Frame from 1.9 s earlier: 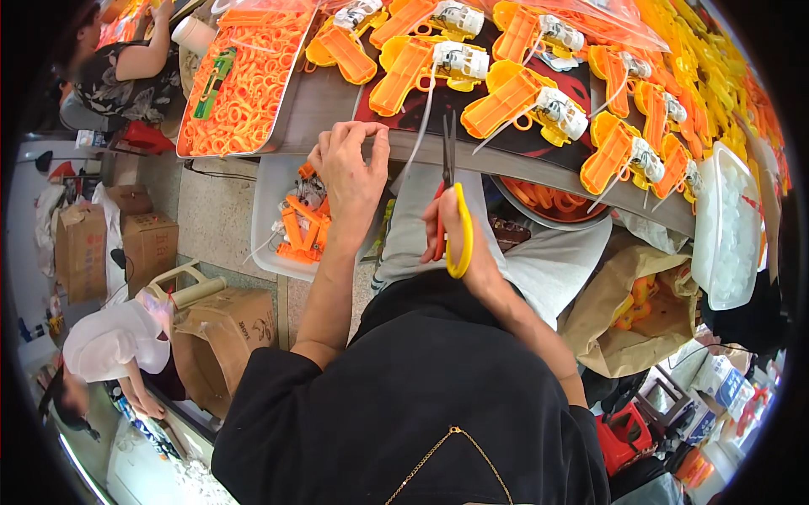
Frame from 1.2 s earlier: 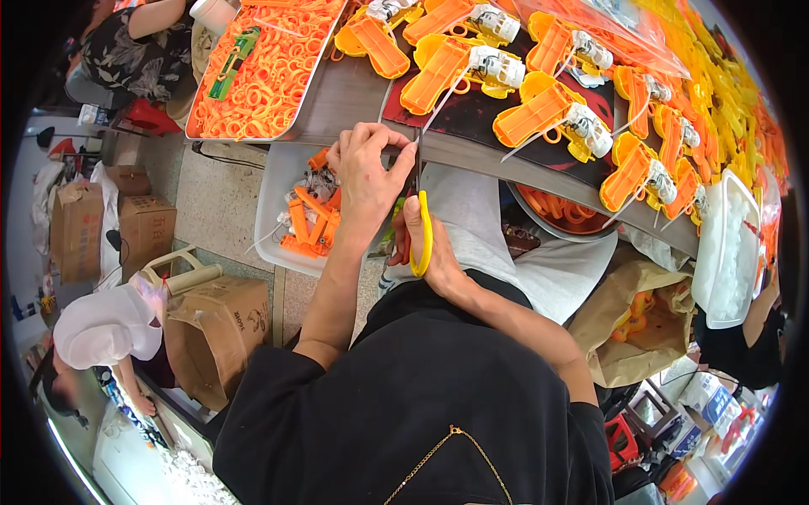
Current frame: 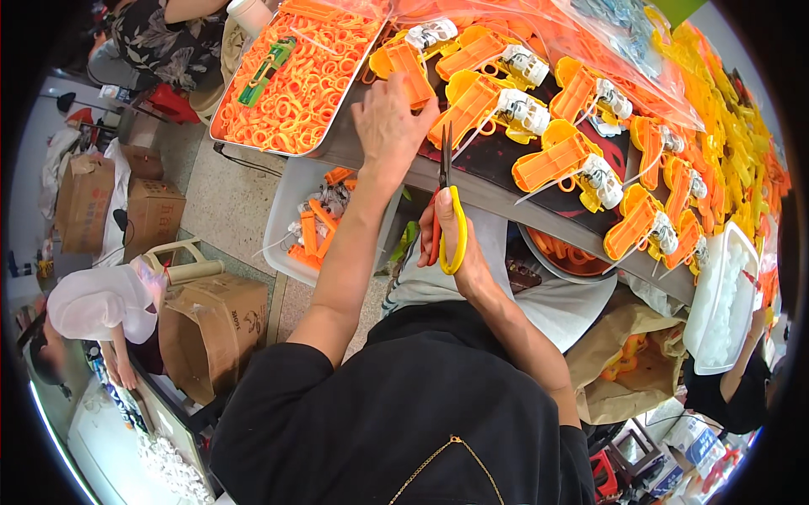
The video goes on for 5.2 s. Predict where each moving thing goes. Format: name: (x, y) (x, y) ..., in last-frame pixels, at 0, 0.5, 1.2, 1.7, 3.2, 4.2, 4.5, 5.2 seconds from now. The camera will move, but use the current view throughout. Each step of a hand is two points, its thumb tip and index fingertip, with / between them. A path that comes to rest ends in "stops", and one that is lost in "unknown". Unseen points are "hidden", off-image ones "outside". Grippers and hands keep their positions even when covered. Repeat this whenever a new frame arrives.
scissors with red and yellow handles: (446, 202) (452, 204) (453, 203) (452, 201) (437, 178) (530, 201) stops
left hand: (432, 102)/(401, 80) (413, 126)/(403, 122) (405, 127)/(395, 123) (417, 112)/(416, 105) (417, 138)/(416, 118) (453, 80)/(453, 73) (449, 94)/(438, 91) (454, 103)/(444, 99)
right hand: (449, 185)/(424, 227) (457, 188)/(431, 229) (458, 189)/(433, 231) (458, 189)/(432, 230) (439, 163)/(423, 213) (532, 192)/(506, 225) stops

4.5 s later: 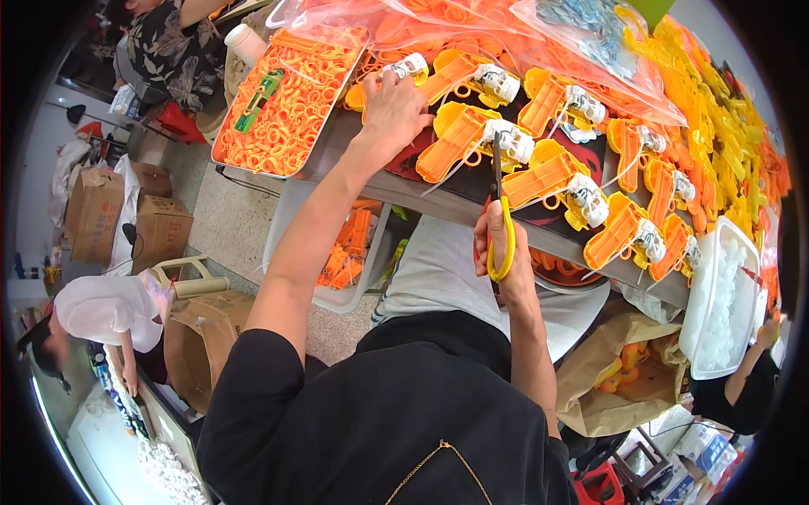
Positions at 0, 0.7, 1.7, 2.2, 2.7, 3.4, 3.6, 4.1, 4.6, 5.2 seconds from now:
scissors with red and yellow handles: (498, 210) (497, 207) (408, 167) (415, 172) (556, 216) (527, 217) (521, 210) (519, 198) (580, 259) (629, 267)
orange and yellow toy gun: (469, 139) (469, 139) (469, 139) (469, 139) (467, 129) (432, 127) stops
left hand: (426, 116)/(416, 113) (431, 124)/(422, 120) (417, 118)/(413, 114) (402, 123)/(400, 122) (506, 149)/(514, 124) (511, 142)/(508, 137) (522, 147)/(518, 140) (526, 152)/(521, 147) (608, 172)/(599, 158) (629, 187)/(623, 180)
right hand: (498, 200)/(479, 237) (498, 198)/(479, 234) (416, 145)/(386, 183) (428, 153)/(401, 192) (575, 203)/(532, 226) (543, 208)/(499, 233) (533, 198)/(490, 229) (534, 185)/(492, 216) (586, 254)/(549, 272) (648, 258)/(605, 273)

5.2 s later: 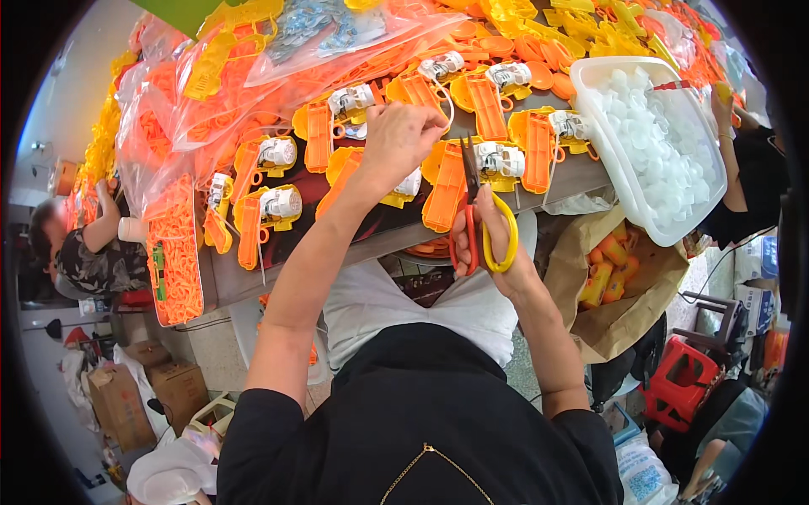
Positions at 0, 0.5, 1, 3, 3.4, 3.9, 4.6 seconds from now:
scissors with red and yellow handles: (478, 207) (466, 187) (534, 209) (532, 209) (548, 244) (328, 287) (187, 259)
left hand: (442, 130)/(437, 127) (444, 136)/(436, 133) (489, 157)/(485, 140) (497, 170)/(492, 165) (366, 289)/(358, 285) (348, 297)/(340, 256) (192, 251)/(170, 256)
right hand: (491, 183)/(460, 230) (470, 164)/(447, 217) (529, 200)/(510, 236) (529, 193)/(526, 241) (554, 234)/(536, 273) (346, 313)/(327, 282) (351, 282)/(346, 274)

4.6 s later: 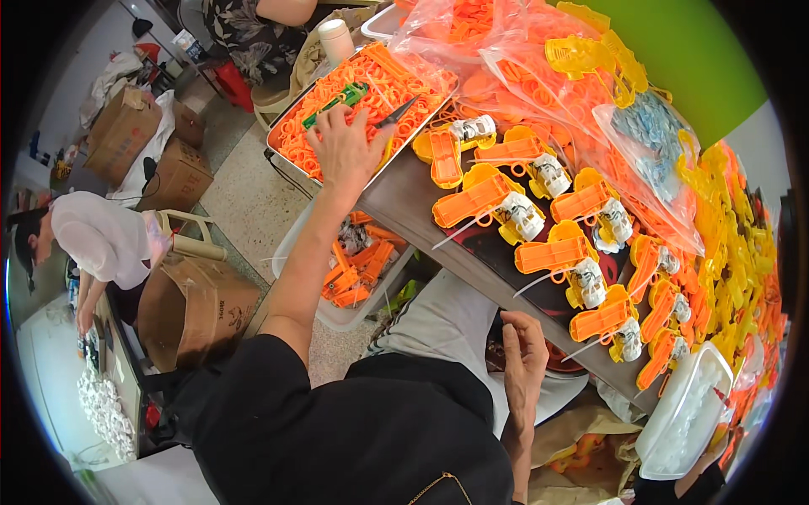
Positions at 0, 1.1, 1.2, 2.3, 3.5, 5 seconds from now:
green lighter: (335, 106) (660, 396) (661, 400) (701, 353) (701, 327) (705, 276)
orange and yellow toy gun: (665, 308) (665, 308) (665, 308) (665, 308) (675, 311) (672, 327)
orange and yellow toy gun: (662, 355) (662, 355) (662, 355) (660, 359) (659, 371) (659, 371)
left hand: (384, 129)/(357, 105) (566, 314)/(588, 276) (568, 293)/(589, 257) (644, 368)/(648, 334) (655, 332)/(655, 305) (623, 271)/(627, 244)
right hand: (508, 328)/(506, 316) (644, 380)/(648, 379) (647, 382)/(655, 385) (707, 347)/(699, 344) (705, 330)/(702, 328) (710, 276)/(710, 274)

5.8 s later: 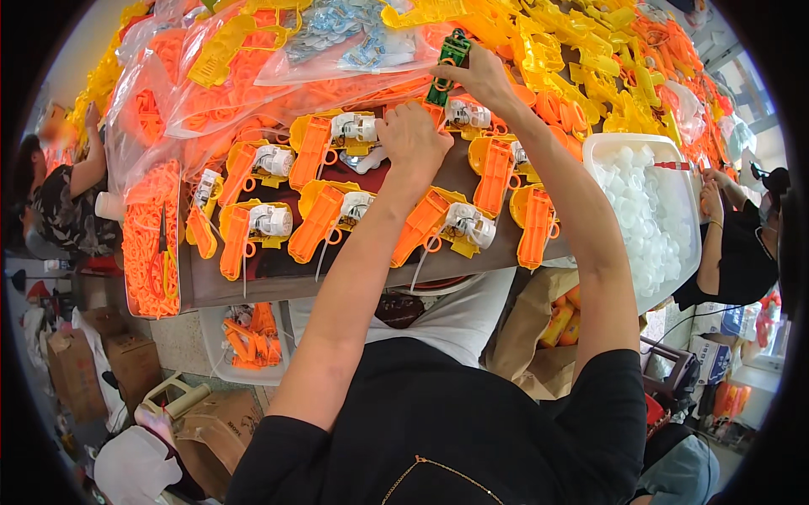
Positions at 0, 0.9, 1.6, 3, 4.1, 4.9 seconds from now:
green lighter: (447, 68) (480, 152) (466, 165) (343, 155) (350, 89) (276, 98)
orange and yellow toy gun: (326, 140) (326, 140) (326, 140) (326, 140) (342, 150) (302, 172)
orange and yellow toy gun: (330, 213) (330, 213) (330, 213) (349, 206) (348, 227) (348, 227)
orange and yellow toy gun: (439, 221) (442, 228) (444, 228) (390, 247) stops
left hand: (440, 136)/(415, 117) (430, 241)/(417, 199) (435, 241)/(420, 212) (336, 233)/(321, 205) (349, 164)/(328, 140) (260, 177)/(246, 148)
right hand: (431, 70)/(450, 68) (464, 149)/(476, 138) (446, 168)/(472, 150) (321, 162)/(348, 139) (330, 92)/(359, 81) (256, 103)/(279, 88)

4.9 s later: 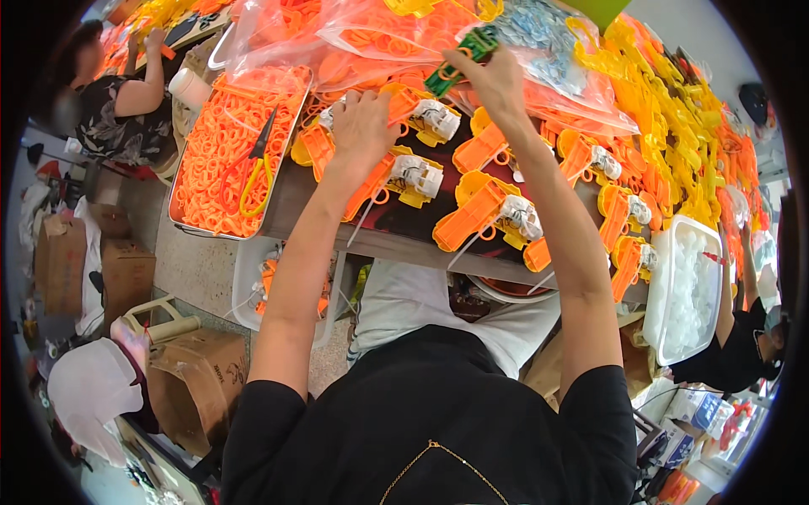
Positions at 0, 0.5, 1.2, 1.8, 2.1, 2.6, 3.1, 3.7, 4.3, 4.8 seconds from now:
green lighter: (461, 61) (427, 61) (419, 79) (395, 112) (395, 113) (422, 99) (355, 81) (400, 81) (390, 127) (390, 127)
orange and yellow toy gun: (317, 141) (317, 141) (317, 141) (317, 141) (317, 141) (326, 148) (327, 158) (331, 163) (335, 155) (339, 149)
orange and yellow toy gun: (389, 177) (389, 177) (389, 177) (385, 168) (382, 170) (367, 205) stops
left hand: (393, 127)/(390, 91) (395, 127)/(390, 101) (378, 178)/(361, 143) (378, 190)/(365, 167) (380, 189)/(367, 169) (341, 195)/(324, 174) (317, 192)/(297, 168) (230, 147)/(224, 142) (324, 155)/(329, 146) (328, 178)/(312, 161)
right hand: (444, 55)/(464, 53) (410, 58)/(438, 55) (397, 76)/(416, 67) (375, 117)/(402, 101) (376, 118)/(402, 102) (402, 98)/(421, 87) (338, 86)/(353, 72) (398, 101)/(414, 80) (338, 171)/(329, 153) (355, 201)/(353, 193)

